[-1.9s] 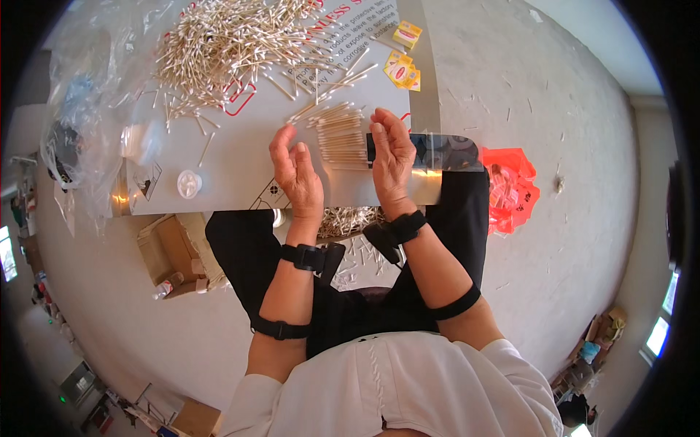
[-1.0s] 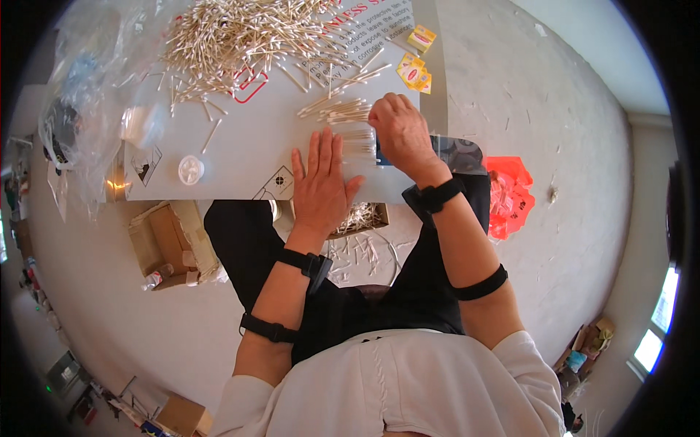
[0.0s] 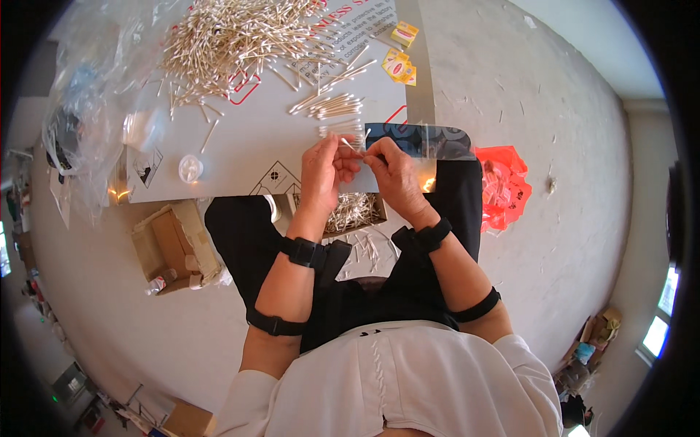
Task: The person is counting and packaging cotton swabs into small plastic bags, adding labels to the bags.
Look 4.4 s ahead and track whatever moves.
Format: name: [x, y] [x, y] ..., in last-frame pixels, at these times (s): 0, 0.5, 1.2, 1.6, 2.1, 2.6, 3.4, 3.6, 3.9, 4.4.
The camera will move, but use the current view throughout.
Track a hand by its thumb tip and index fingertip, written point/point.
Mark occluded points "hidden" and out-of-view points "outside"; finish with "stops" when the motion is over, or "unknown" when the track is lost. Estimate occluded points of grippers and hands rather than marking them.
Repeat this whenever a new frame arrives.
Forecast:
row of cotton swabs: [341, 131] [341, 131] [341, 131] [341, 131] [341, 131] [347, 138] [352, 141] [354, 141] [353, 140] [351, 135]
single cotton swab: [353, 147] [355, 146] [356, 201] hidden hidden hidden hidden hidden hidden hidden
left hand: [337, 137]/[351, 140] [316, 128]/[324, 122] [327, 121]/[332, 116] [327, 121]/[332, 118] [311, 143]/[311, 127] [353, 160]/[330, 120] [357, 166]/[340, 127] [357, 169]/[343, 130] [353, 159]/[344, 120] [349, 149]/[341, 109]
right hand: [367, 157]/[372, 156] [369, 163]/[358, 148] [365, 199]/[361, 194] [356, 193]/[361, 189] [372, 164]/[380, 161] [365, 156]/[371, 148] stops

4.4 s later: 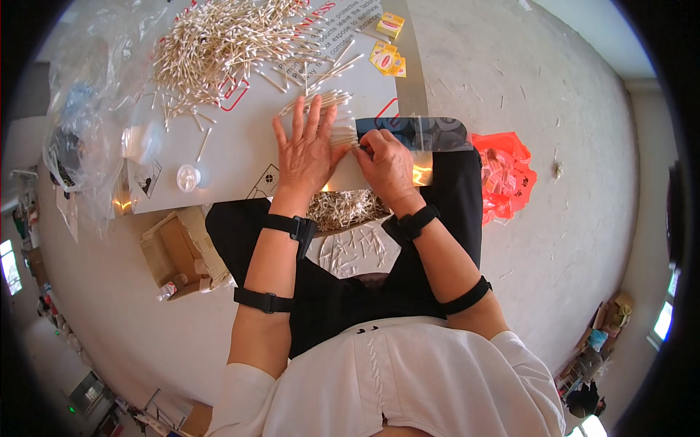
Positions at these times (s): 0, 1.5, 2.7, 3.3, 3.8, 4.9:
row of cotton swabs: [341, 133] [343, 138] [354, 141] stops
left hand: [343, 146]/[332, 106] [336, 161]/[317, 123] [335, 141]/[337, 117] [327, 126]/[313, 108] [364, 175]/[343, 128] unknown
right hand: [359, 151]/[367, 144] [384, 131]/[375, 113] [402, 117]/[388, 106] [388, 124]/[379, 107] [382, 154]/[381, 149] [376, 148]/[378, 143]

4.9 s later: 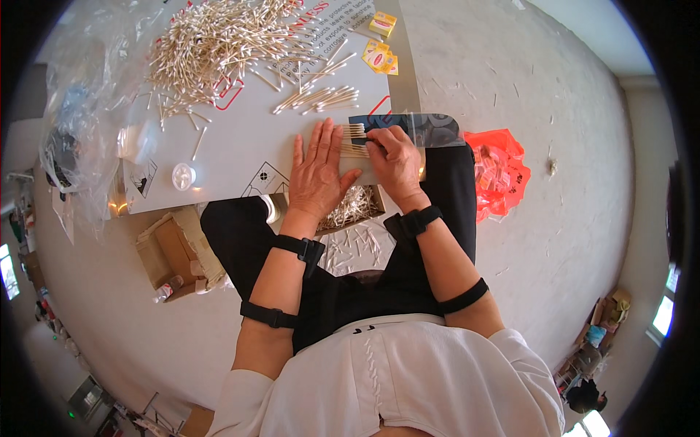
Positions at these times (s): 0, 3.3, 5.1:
right hand: [370, 145]/[371, 140] [366, 145]/[367, 132] [343, 96]/[346, 94]

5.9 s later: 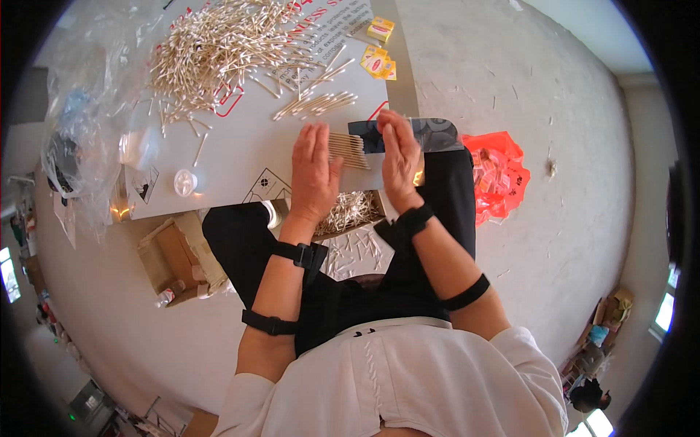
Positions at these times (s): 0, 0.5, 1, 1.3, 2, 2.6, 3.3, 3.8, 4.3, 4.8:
row of cotton swabs: [346, 150] [356, 143] [374, 136] stops
dark flat plastic card: [416, 133] [409, 134] [403, 134] [401, 134] [412, 129] stops
left hand: [346, 159]/[327, 124] [335, 131]/[333, 111] [346, 124]/[343, 103] [316, 123]/[314, 112] [341, 133]/[342, 128] [358, 136]/[360, 132] [360, 132]/[359, 132] [345, 141]/[344, 140] [321, 127]/[320, 124] [328, 112]/[326, 109]
right hand: [387, 125]/[378, 117] [379, 125]/[374, 109] [411, 118]/[403, 105] [412, 117]/[400, 100] [382, 145]/[381, 137] [379, 152]/[378, 144] [377, 157]/[375, 148] [377, 155]/[376, 147] [379, 155]/[378, 142] [386, 152]/[387, 141]

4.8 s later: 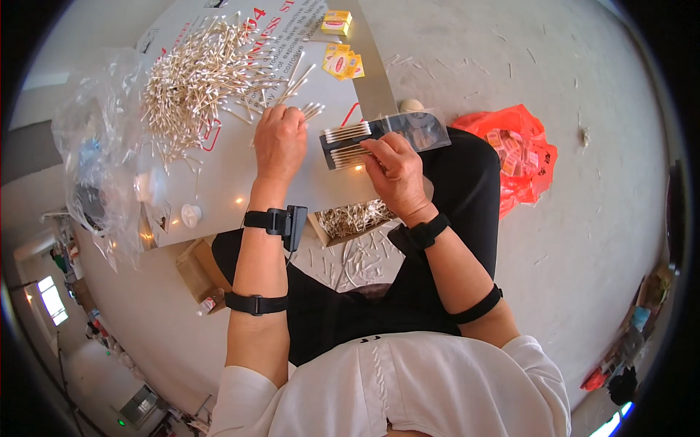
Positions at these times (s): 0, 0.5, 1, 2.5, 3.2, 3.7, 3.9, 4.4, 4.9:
left hand: [305, 125]/[300, 124] [331, 134]/[327, 134] [331, 124]/[332, 117] [360, 164]/[340, 123] unknown
right hand: [369, 158]/[367, 147] [382, 146]/[385, 138] [379, 140]/[379, 124] [388, 151]/[384, 140] [382, 155]/[380, 149] [382, 157]/[381, 152] [381, 158]/[380, 153] [381, 155]/[379, 148] [379, 150]/[377, 141]

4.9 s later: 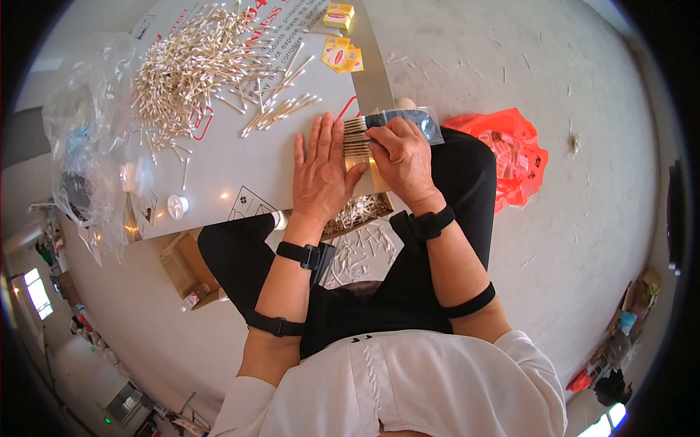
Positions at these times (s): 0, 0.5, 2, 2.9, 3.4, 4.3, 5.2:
row of cotton swabs: [354, 138] [355, 138] [367, 131] [384, 130] [389, 127] [383, 129] [384, 129]
small clear plastic bag: [420, 122] [421, 123] [419, 122] [421, 123] [422, 122] [405, 125] [401, 127]
right hand: [374, 145]/[373, 136] [373, 144]/[370, 129] [396, 121]/[400, 113] [387, 119]/[398, 112] [437, 136]/[430, 143] [406, 114]/[400, 119] [408, 118]/[398, 118]

